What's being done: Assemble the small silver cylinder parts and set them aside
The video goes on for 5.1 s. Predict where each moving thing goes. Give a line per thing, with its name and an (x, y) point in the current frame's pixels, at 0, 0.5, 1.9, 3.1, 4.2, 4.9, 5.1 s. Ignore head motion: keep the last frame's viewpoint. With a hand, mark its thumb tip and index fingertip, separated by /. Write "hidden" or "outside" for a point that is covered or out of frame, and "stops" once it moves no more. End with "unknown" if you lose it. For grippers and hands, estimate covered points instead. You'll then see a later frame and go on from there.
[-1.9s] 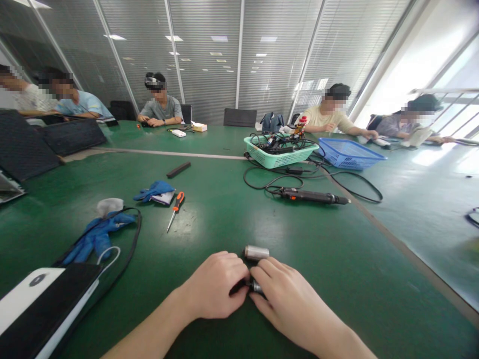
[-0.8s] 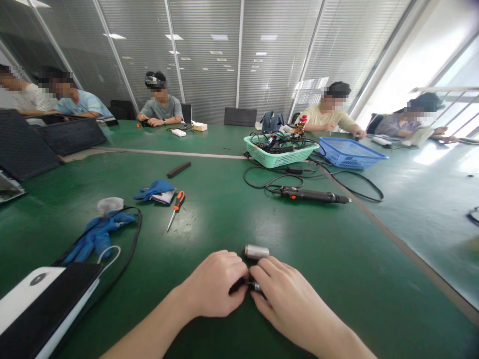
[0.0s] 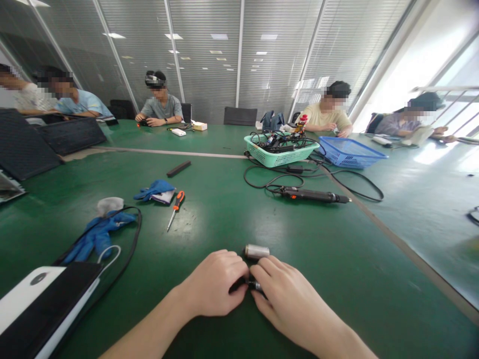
small silver cylinder motor: (257, 284) (257, 284) (258, 285) (260, 285) (366, 227) (374, 250) (374, 250)
small silver cylinder motor: (257, 251) (257, 251) (257, 251) (257, 251) (257, 251) (258, 268) (255, 272)
left hand: (242, 287)/(243, 286) (242, 287)/(243, 286) (242, 286)/(243, 285) (247, 286)/(243, 285) (251, 283)/(244, 283) (238, 273)/(238, 272) (241, 275)/(239, 276)
right hand: (260, 289)/(256, 290) (261, 289)/(256, 289) (261, 289)/(257, 290) (265, 291)/(257, 289) (344, 231)/(350, 226) (260, 275)/(247, 264) (257, 279)/(245, 270)

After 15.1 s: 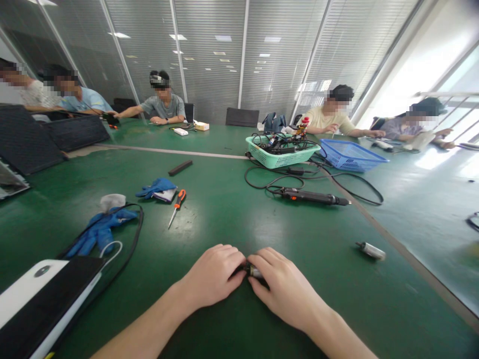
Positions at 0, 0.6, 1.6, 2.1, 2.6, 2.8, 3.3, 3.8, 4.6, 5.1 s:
small silver cylinder motor: (373, 250) (373, 250) hidden hidden (267, 263) (263, 270) (255, 279) (254, 280) (258, 276) (257, 277)
small silver cylinder motor: (257, 270) (303, 229) (305, 235) (250, 256) (251, 250) stops
left hand: (243, 272)/(240, 273) (247, 275)/(240, 273) (241, 265)/(239, 269) (244, 271)/(240, 262) (239, 260)/(243, 252) (240, 257)/(246, 247) (238, 262)/(245, 247) (236, 260)/(246, 244) (243, 278)/(243, 280) (244, 279)/(243, 281)
right hand: (255, 277)/(247, 269) (304, 233)/(296, 228) (305, 237)/(305, 228) (257, 271)/(247, 246) (274, 272)/(270, 265) (270, 277)/(262, 272) (257, 290)/(249, 280) (257, 291)/(248, 281) (261, 283)/(252, 279) (258, 286)/(251, 279)

